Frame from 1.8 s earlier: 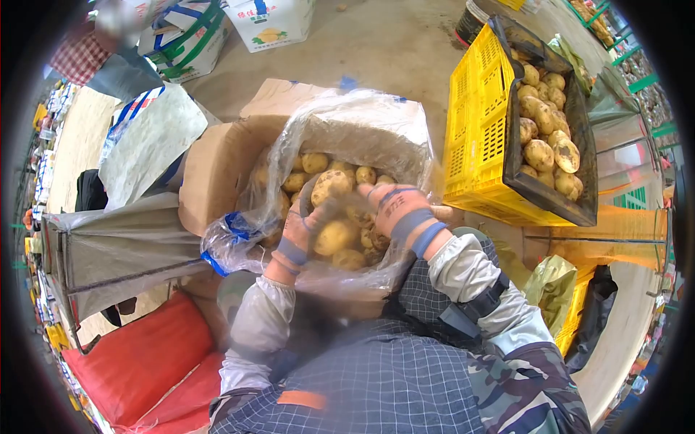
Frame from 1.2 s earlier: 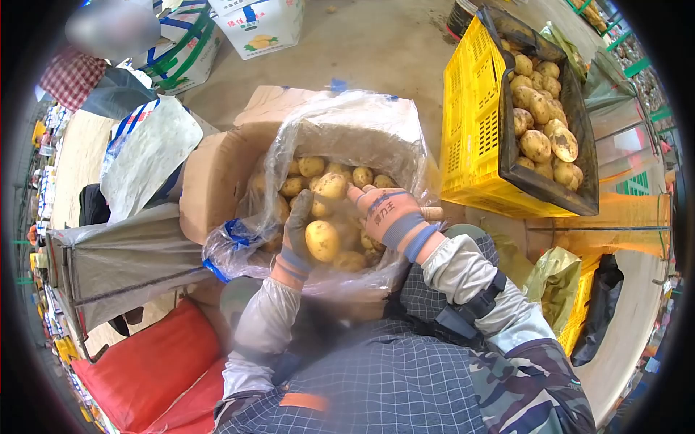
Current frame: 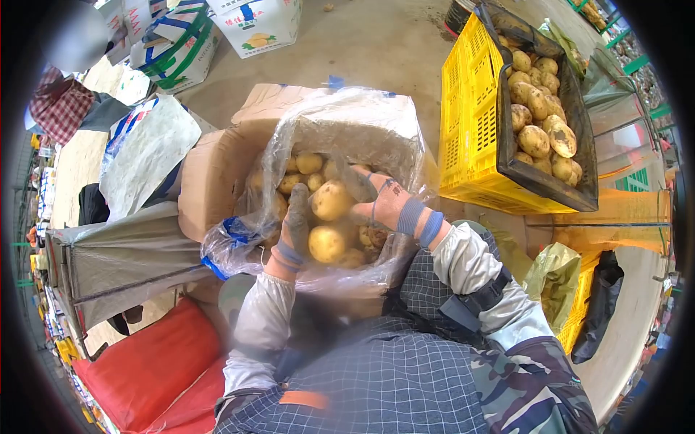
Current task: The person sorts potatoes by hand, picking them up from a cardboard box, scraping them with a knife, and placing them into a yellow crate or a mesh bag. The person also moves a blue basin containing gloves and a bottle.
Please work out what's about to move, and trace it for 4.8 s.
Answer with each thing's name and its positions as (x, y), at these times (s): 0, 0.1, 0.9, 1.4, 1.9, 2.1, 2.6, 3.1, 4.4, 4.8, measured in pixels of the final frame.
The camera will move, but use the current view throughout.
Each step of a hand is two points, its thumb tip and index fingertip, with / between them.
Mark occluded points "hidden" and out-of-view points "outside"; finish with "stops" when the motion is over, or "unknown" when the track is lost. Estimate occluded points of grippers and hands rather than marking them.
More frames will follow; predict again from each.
wooden-handled knife: hidden hidden hidden (505, 168) (453, 146) (435, 158) (400, 209) (402, 214) (467, 171) (464, 167)
brown-spotted oval potato: (332, 201) (332, 199) (334, 194) (450, 174) (557, 161) stops
smooth yellow potato: (327, 244) (322, 247) (325, 242) hidden hidden hidden (311, 235) (323, 275) hidden hidden
large oblong potato: hidden hidden hidden hidden hidden hidden (333, 207) (336, 209) (536, 113) (536, 113)
left hand: (308, 199)/(337, 189) (296, 195)/(336, 187) (338, 209)/(333, 185) (326, 184)/(306, 179) (319, 162)/(296, 154) (316, 165)/(300, 158) (333, 228)/(312, 179) (329, 250)/(320, 193) (325, 184)/(308, 172) (309, 184)/(298, 176)
right hand: (354, 208)/(355, 166) (350, 207)/(348, 165) (356, 220)/(351, 172) (521, 131)/(503, 120) (416, 148)/(411, 132) (404, 158)/(401, 138) (367, 204)/(351, 174) (370, 194)/(362, 181) (440, 168)/(431, 150) (435, 164)/(431, 145)

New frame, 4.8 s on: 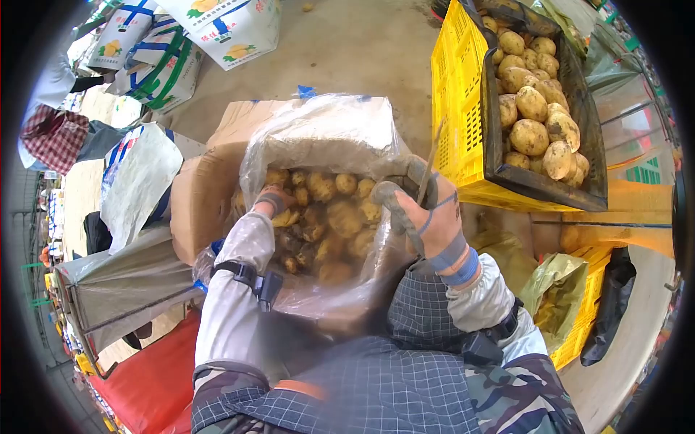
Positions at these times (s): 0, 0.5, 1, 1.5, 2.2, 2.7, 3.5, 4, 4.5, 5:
wooden-handled knife: (422, 193) (403, 190) (344, 244) (338, 259) (311, 275) (304, 296) (339, 281) (493, 195) (427, 238) (387, 239)
smooth yellow potato: hidden hidden (268, 274) (273, 262) (274, 264) (261, 280) (299, 259) (550, 126) hidden hidden
small speckled potato: hidden hidden (251, 224) (242, 232) (256, 221) (240, 233) (238, 226) (300, 237) hidden hidden
left hand: (294, 198)/(284, 189) (305, 201)/(302, 188) (232, 239)/(264, 219) (233, 254)/(255, 225) (268, 257)/(270, 223) (222, 245)/(251, 226) (232, 254)/(250, 220) (296, 209)/(302, 203) (345, 197)/(332, 174) (338, 201)/(328, 178)
right hand: (385, 194)/(381, 170) (376, 198)/(372, 170) (313, 256)/(315, 223) (303, 269)/(323, 216) (281, 291)/(280, 242) (288, 281)/(271, 256) (315, 265)/(311, 245) (527, 150)/(502, 136) (407, 187)/(392, 175) (387, 205)/(376, 190)

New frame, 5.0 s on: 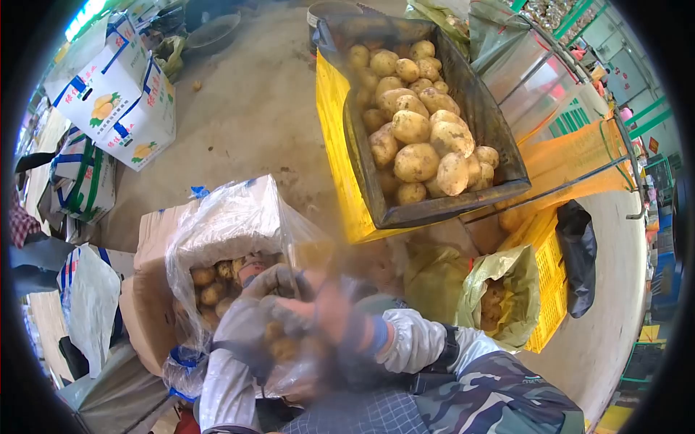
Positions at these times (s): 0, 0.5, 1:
wooden-handled knife: (283, 333) (256, 339) (235, 343)
round pale potato: hidden (243, 285) (210, 348)
left hand: (263, 283)/(247, 263) (250, 305)/(236, 273) (194, 376)/(203, 343)
right hand: (269, 307)/(260, 292) (267, 297)/(270, 267) (227, 360)/(215, 319)

